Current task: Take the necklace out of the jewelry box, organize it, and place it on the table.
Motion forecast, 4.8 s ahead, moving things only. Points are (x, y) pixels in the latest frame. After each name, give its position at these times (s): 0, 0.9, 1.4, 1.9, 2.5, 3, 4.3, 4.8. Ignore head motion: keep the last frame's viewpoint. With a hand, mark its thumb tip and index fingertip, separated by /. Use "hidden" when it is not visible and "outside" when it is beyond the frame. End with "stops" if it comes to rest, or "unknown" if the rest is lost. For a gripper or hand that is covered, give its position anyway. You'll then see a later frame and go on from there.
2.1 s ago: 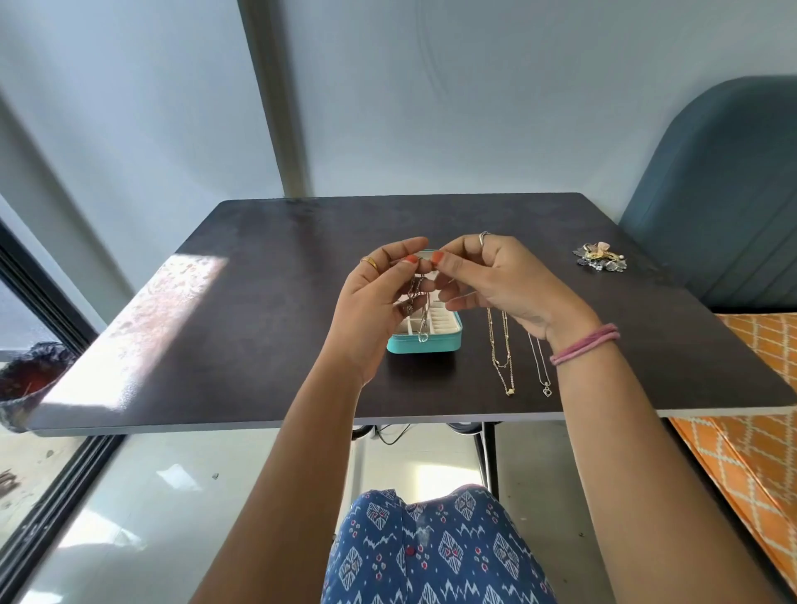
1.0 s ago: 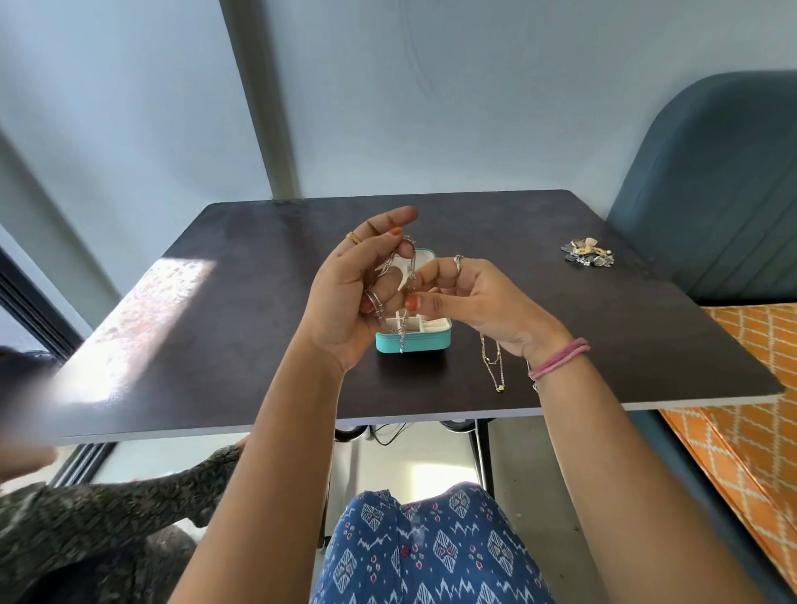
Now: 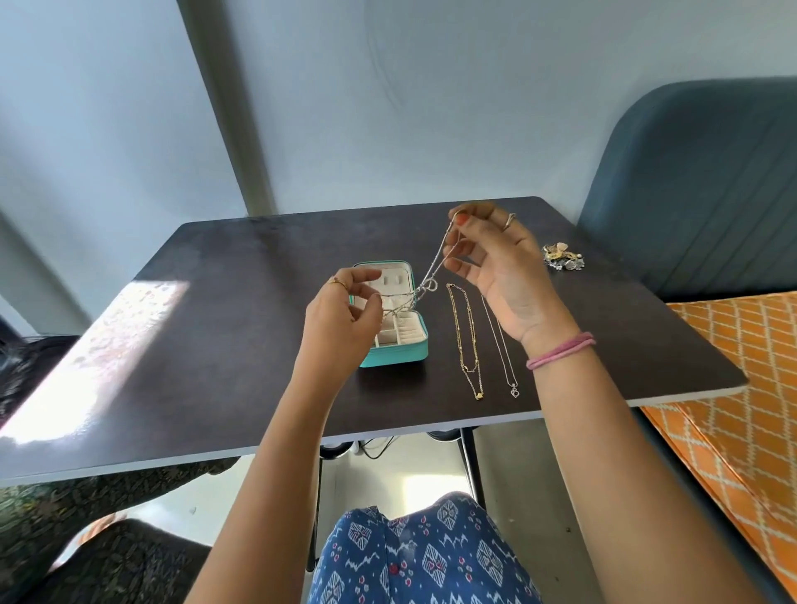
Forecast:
silver necklace with oval pendant: (427, 281) (459, 256) (483, 260) (499, 277) (444, 301) (439, 295) (412, 273) (425, 216)
left hand: (372, 292)/(379, 272) (340, 296)/(338, 291) (376, 314)/(372, 297) (395, 308)/(403, 295) (418, 233)/(424, 222) (413, 222)/(418, 210) (382, 287)/(384, 273) (397, 331)/(405, 320)
right hand: (455, 221)/(454, 217) (558, 167)/(556, 168) (588, 181)/(588, 181) (606, 208)/(611, 204) (450, 311)/(437, 289) (431, 241)/(424, 233) (422, 169)/(420, 180) (441, 83)/(431, 98)

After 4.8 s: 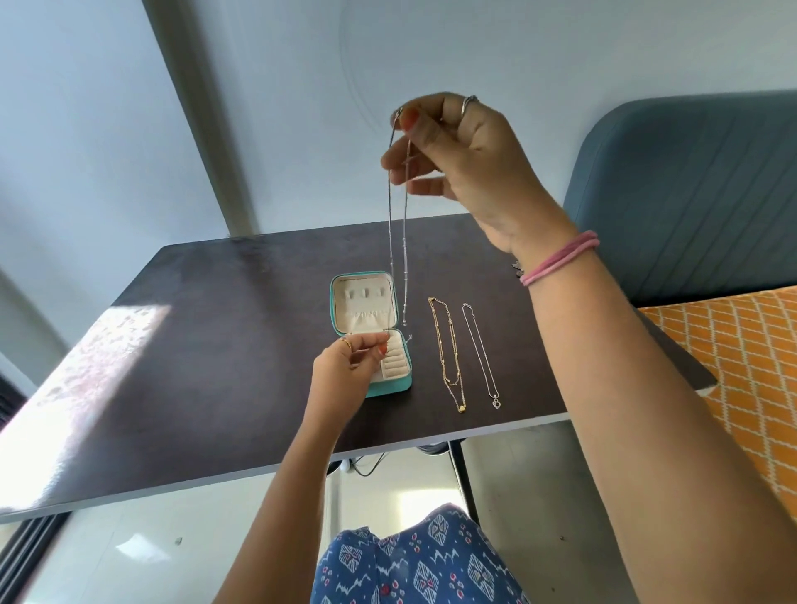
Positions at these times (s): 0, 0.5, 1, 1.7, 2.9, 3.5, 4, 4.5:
silver necklace with oval pendant: (398, 237) (416, 240) (456, 235) (489, 261) (516, 304) (504, 321) (500, 326) (504, 331)
left hand: (379, 347)/(386, 337) (387, 353)/(392, 333) (407, 362)/(398, 330) (406, 376)/(412, 350) (535, 402)/(534, 395) (548, 385)/(548, 388) (531, 374)/(525, 391) (561, 433)/(539, 431)
right hand: (405, 115)/(396, 128) (444, 98)/(434, 99) (498, 113)/(497, 107) (539, 130)/(542, 120) (506, 216)/(496, 205) (472, 267)/(468, 259) (469, 276)/(467, 267) (473, 276)/(469, 267)

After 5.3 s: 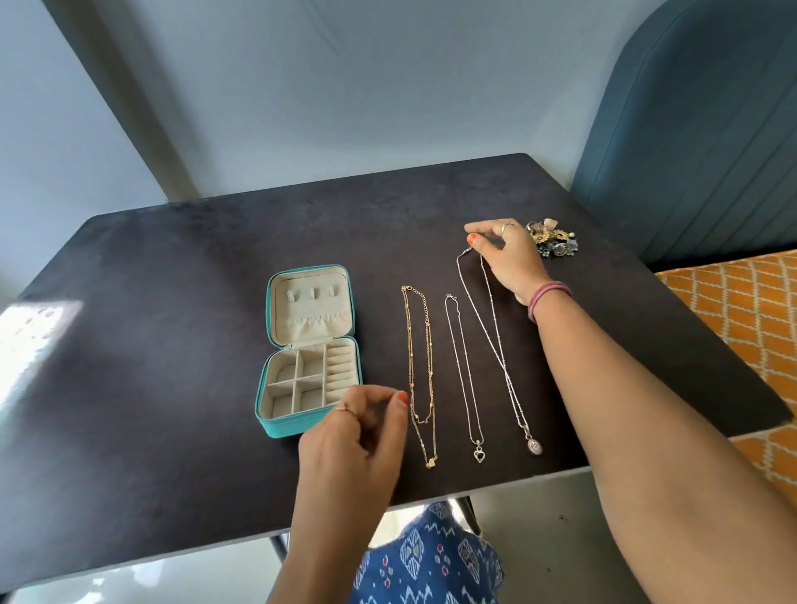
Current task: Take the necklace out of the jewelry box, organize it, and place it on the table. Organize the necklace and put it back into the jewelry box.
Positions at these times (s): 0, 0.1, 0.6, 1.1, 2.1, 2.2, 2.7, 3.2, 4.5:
gold layered necklace: (420, 372) (420, 372) (420, 372) (420, 372) (420, 365) (414, 368) (378, 338) (331, 302) (332, 277)
left hand: (411, 402)/(407, 413) (394, 407)/(392, 422) (351, 403)/(364, 428) (326, 404)/(345, 430) (309, 406)/(329, 440) (295, 389)/(316, 426) (284, 172)/(315, 195) (260, 66)/(281, 121) (224, 108)/(274, 130)
right hand: (472, 237)/(464, 230) (475, 236)/(467, 229) (499, 267)/(492, 253) (422, 271)/(418, 273) (412, 272)/(407, 283) (409, 270)/(404, 282) (352, 185)/(343, 187) (324, 119)/(315, 112) (341, 201)/(344, 235)

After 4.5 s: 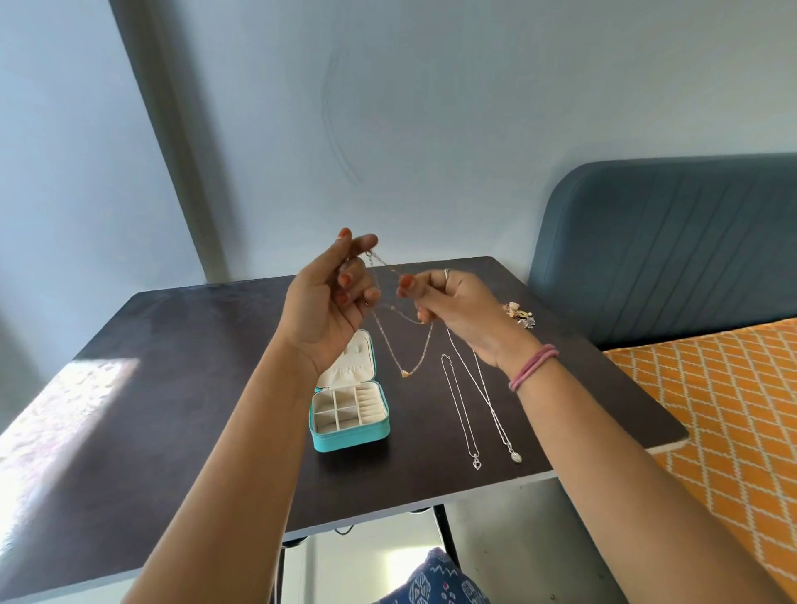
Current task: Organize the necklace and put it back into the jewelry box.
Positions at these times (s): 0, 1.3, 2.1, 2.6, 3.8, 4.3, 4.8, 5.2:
gold layered necklace: (401, 315) (394, 335) (382, 326) (366, 316) (381, 330) (394, 324) (389, 322) (369, 324)
left hand: (350, 233)/(377, 244) (387, 266)/(411, 330) (341, 259)/(403, 292) (357, 276)/(387, 277) (381, 287)/(405, 297) (393, 285)/(403, 323) (384, 283)/(406, 326) (368, 285)/(374, 330)
right hand: (399, 279)/(398, 297) (396, 301)/(397, 306) (385, 337)/(380, 327) (373, 357)/(377, 355) (391, 320)/(386, 312) (401, 321)/(394, 318) (411, 307)/(394, 298) (381, 330)/(376, 302)

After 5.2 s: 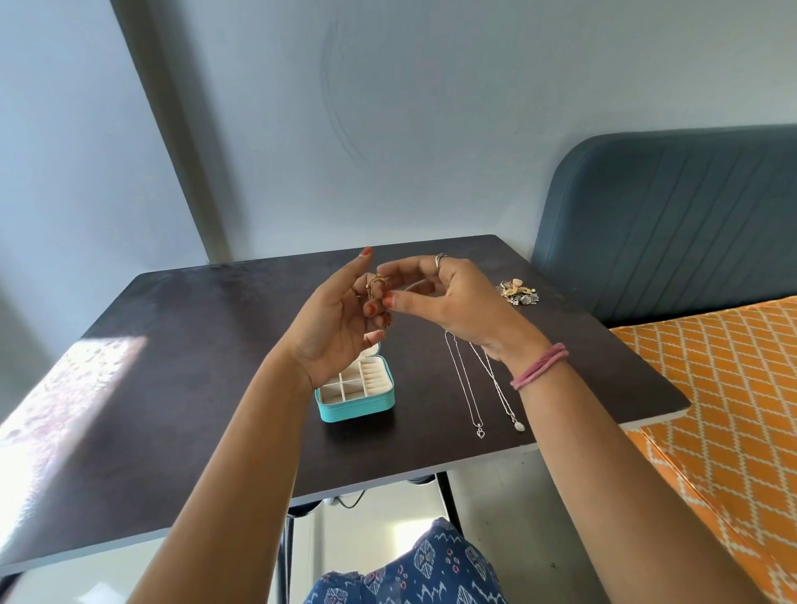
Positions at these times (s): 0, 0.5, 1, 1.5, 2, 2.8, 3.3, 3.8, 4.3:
gold layered necklace: (375, 289) (373, 291) (359, 294) (339, 298) (347, 309) (331, 310) (334, 317) (335, 327) (330, 336)
left hand: (373, 253)/(380, 299) (379, 258)/(378, 296) (351, 257)/(362, 297) (334, 283)/(336, 269) (343, 288)/(344, 282) (331, 305)/(332, 291) (303, 337)/(294, 334) (321, 343)/(304, 332) (316, 348)/(313, 333)
right hand: (386, 298)/(380, 272) (381, 297)/(375, 275) (360, 282)/(350, 268) (351, 291)/(341, 281) (351, 293)/(347, 303) (331, 288)/(333, 290) (331, 297)/(333, 301) (333, 307)/(337, 308) (328, 319)/(332, 319)

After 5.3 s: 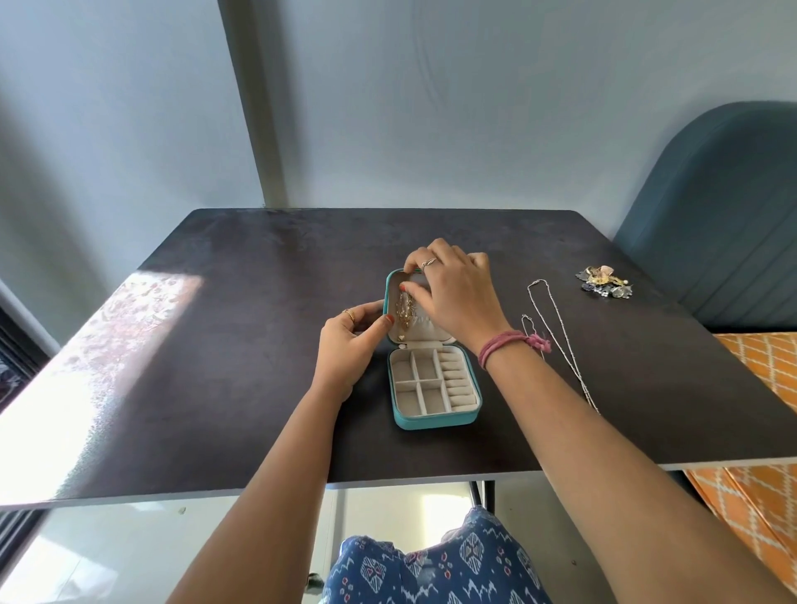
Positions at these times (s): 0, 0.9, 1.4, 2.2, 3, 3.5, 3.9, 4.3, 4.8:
silver necklace with heart pendant: (528, 326) (528, 326) (528, 326) (528, 326) (543, 381) (576, 353) (602, 294) (617, 309) (608, 312)
left hand: (387, 315)/(390, 302) (388, 316)/(389, 302) (387, 314)/(388, 307) (363, 281)/(364, 271) (456, 216)/(468, 212) (526, 217)/(542, 220) (599, 197)/(607, 244) (572, 157)/(591, 185) (547, 185)/(556, 198)
right hand: (406, 281)/(410, 267) (415, 292)/(439, 255) (461, 316)/(473, 287) (529, 295)/(520, 286) (528, 310)/(524, 315) (554, 268)/(553, 272) (588, 215)/(576, 216) (563, 244)/(557, 241) (571, 250)/(555, 263)

